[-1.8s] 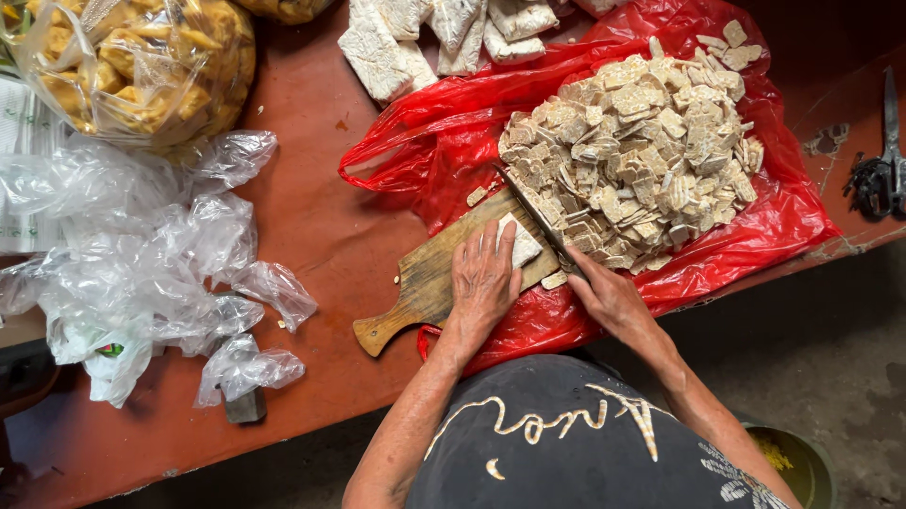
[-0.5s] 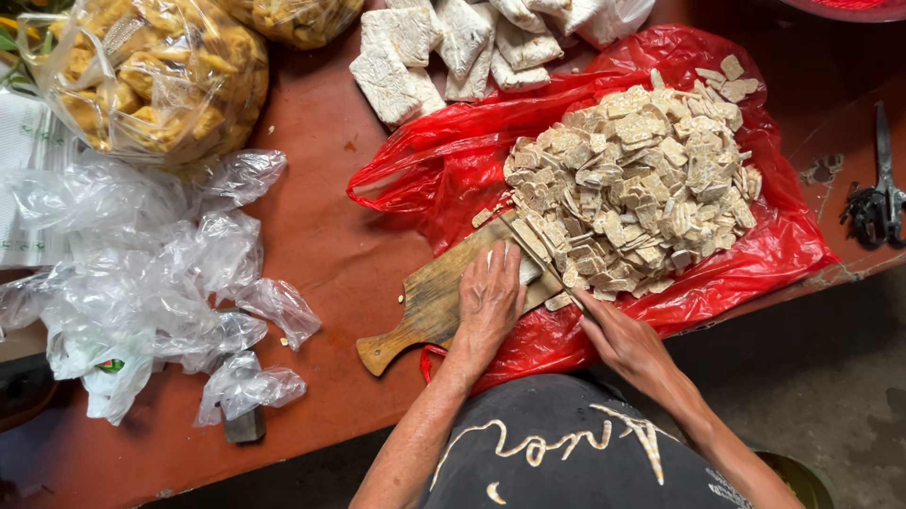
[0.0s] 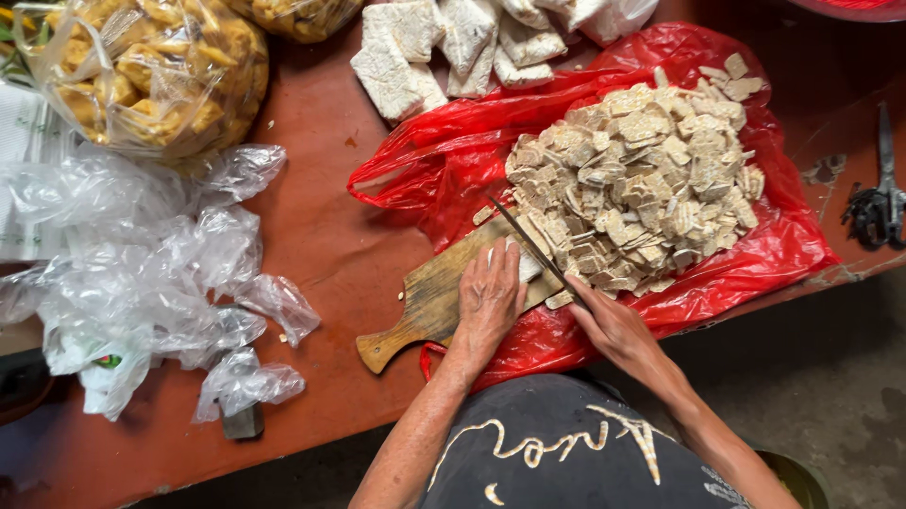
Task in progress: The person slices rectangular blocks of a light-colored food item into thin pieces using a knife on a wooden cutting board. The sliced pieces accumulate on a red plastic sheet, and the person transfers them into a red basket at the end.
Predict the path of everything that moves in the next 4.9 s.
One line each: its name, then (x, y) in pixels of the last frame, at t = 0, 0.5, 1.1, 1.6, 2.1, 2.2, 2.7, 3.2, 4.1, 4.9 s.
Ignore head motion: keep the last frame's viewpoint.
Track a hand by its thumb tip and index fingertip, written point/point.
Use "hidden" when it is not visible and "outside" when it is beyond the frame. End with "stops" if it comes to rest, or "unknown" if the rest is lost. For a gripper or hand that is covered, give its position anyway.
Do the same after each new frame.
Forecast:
kitchen knife: (535, 247) (532, 243) (538, 259) (545, 237) (550, 264) (557, 271) (542, 250) (535, 244) (537, 254) (545, 231)
right hand: (573, 311)/(567, 274) (568, 306)/(562, 269) (582, 325)/(574, 285) (581, 298)/(576, 270) (597, 330)/(590, 291) (602, 338)/(596, 298) (583, 309)/(575, 273) (575, 306)/(568, 267) (578, 312)/(571, 277) (577, 284)/(569, 256)

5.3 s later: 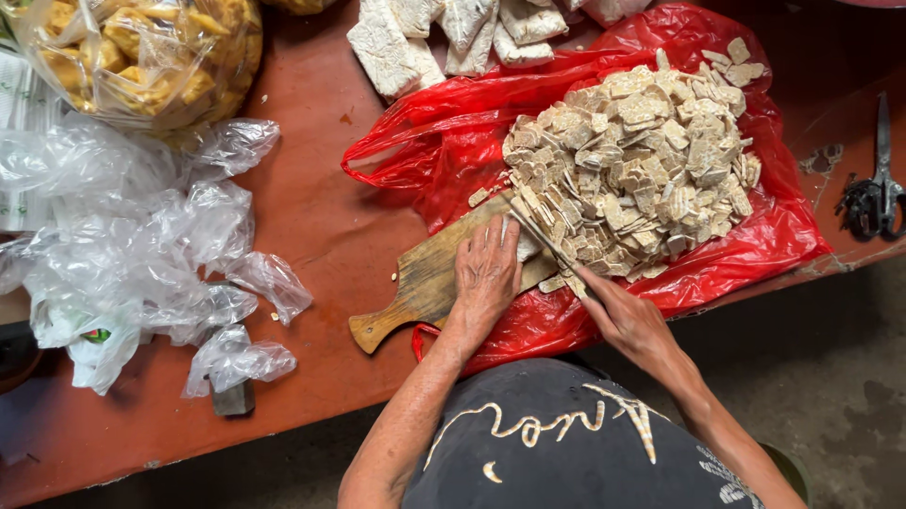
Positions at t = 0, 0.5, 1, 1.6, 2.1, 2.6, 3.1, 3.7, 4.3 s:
kitchen knife: (546, 242) (526, 218) (523, 222) (531, 225) (526, 226) (522, 228) (526, 236) (588, 213) (540, 247)
right hand: (585, 306)/(580, 267) (556, 277)/(552, 240) (557, 283)/(550, 247) (563, 283)/(559, 245) (558, 283)/(552, 247) (556, 288)/(549, 252) (555, 288)/(547, 255) (616, 288)/(616, 250) (578, 313)/(574, 277)

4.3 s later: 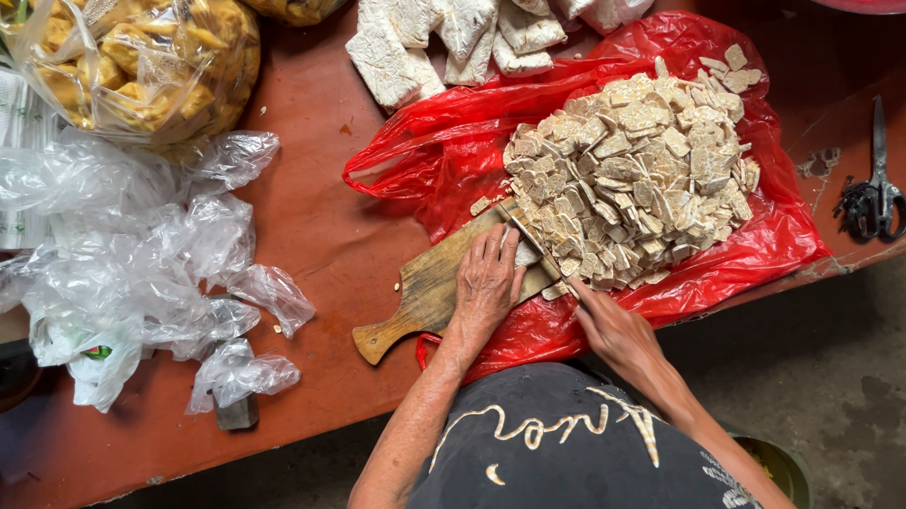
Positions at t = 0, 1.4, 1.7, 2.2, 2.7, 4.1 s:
kitchen knife: (539, 249) (526, 228) (536, 248) (540, 253) (540, 253) (544, 259)
right hand: (578, 314)/(574, 278) (565, 289)/(559, 252) (583, 313)/(574, 277) (587, 316)/(579, 276) (592, 317)/(583, 277) (594, 321)/(584, 282)

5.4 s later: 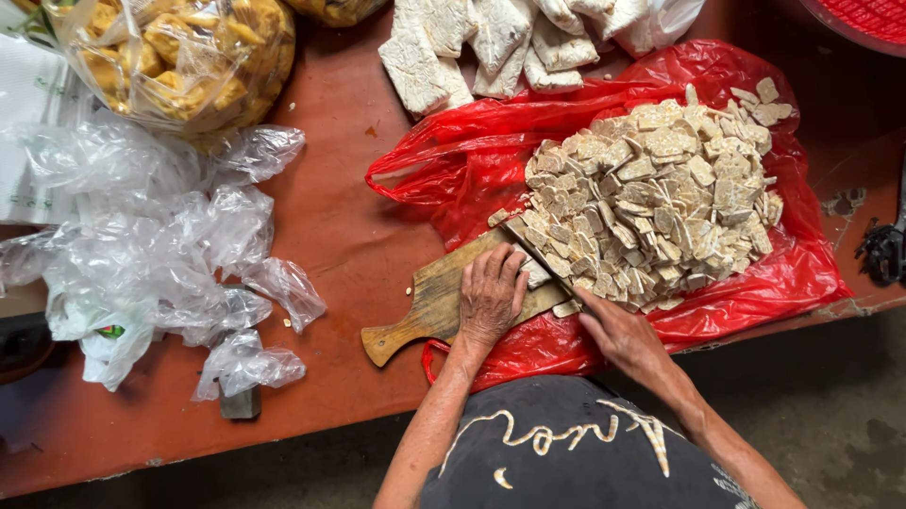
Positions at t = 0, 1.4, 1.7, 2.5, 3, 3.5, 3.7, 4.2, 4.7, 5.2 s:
kitchen knife: (545, 263) (550, 262) (567, 293) (523, 259) (555, 293) (539, 278) (536, 275) (543, 283) (535, 264) (525, 250)
right hand: (580, 319)/(573, 285) (587, 326)/(579, 293) (599, 357)/(592, 317) (563, 318)/(557, 284) (588, 353)/(581, 314) (576, 346)/(573, 307) (568, 335)/(566, 298) (582, 357)/(580, 316) (564, 328)/(561, 291) (552, 314)/(552, 279)

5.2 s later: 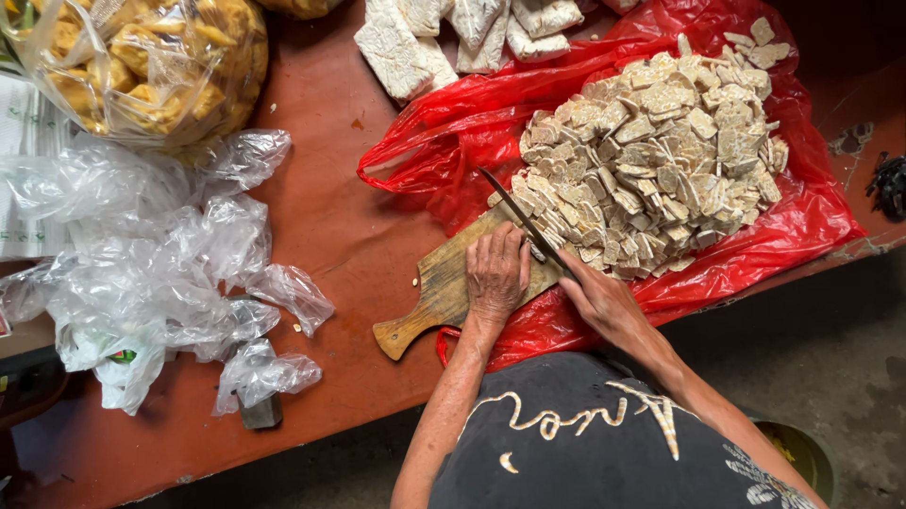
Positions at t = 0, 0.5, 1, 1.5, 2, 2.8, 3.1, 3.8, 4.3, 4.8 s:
kitchen knife: (528, 223) (523, 222) (539, 248) (536, 245) (521, 238) (606, 201) (631, 172) (572, 209) (553, 249) (566, 231)
rectangular white tempeh slab: outside outside outside outside outside outside outside outside outside (521, 136)
left hand: (526, 244)/(519, 229) (526, 244)/(518, 230) (516, 245)/(514, 230) (512, 241)/(511, 229) (510, 242)/(508, 231) (489, 241)/(486, 223) (491, 238)/(488, 220) (495, 188)/(491, 178) outside (481, 142)/(478, 129)
right hand: (562, 286)/(558, 251) (557, 287)/(553, 255) (575, 310)/(570, 273) (578, 305)/(568, 271) (566, 293)/(557, 260) (634, 267)/(638, 233) (652, 246)/(656, 215) (603, 270)/(603, 239) (584, 297)/(580, 267) (593, 287)/(590, 261)

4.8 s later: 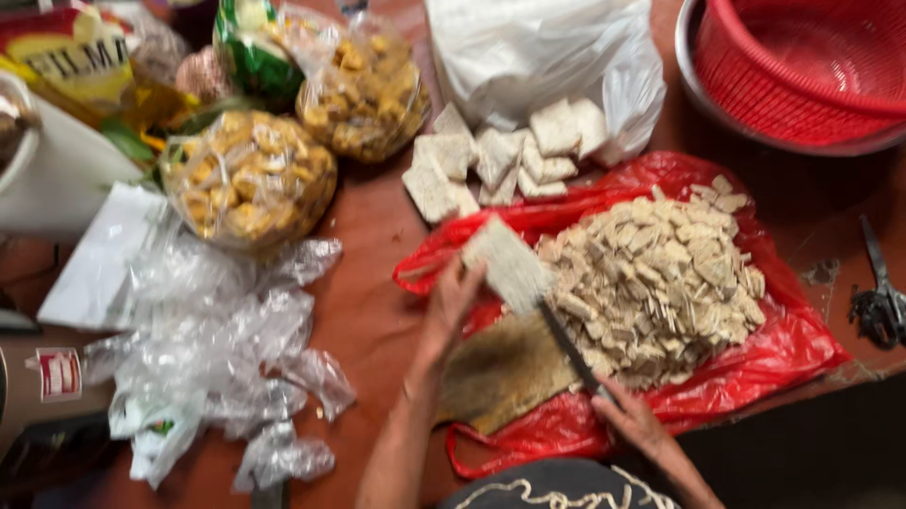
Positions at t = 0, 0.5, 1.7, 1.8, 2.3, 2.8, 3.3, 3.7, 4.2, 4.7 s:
kitchen knife: (566, 346) (533, 359) (538, 374) (565, 349) (559, 342) (556, 351) (552, 361) (556, 364) (551, 357) (552, 352)
rectangular white tempeh slab: (507, 264) (510, 360) (510, 360) (510, 360) (522, 349) stops
left hand: (483, 266)/(482, 255) (457, 332)/(451, 325) (472, 278)/(475, 272) (467, 302)/(470, 285) (514, 377)/(523, 326) (518, 373)/(518, 323) (522, 381)/(520, 334) stops
right hand: (594, 403)/(592, 377) (572, 416)/(562, 378) (578, 420)/(564, 385) (598, 421)/(593, 383) (591, 409)/(589, 374) (596, 420)/(592, 381) (593, 429)/(585, 390) (602, 436)/(592, 395) (590, 417)/(580, 378) (576, 401)/(570, 363)

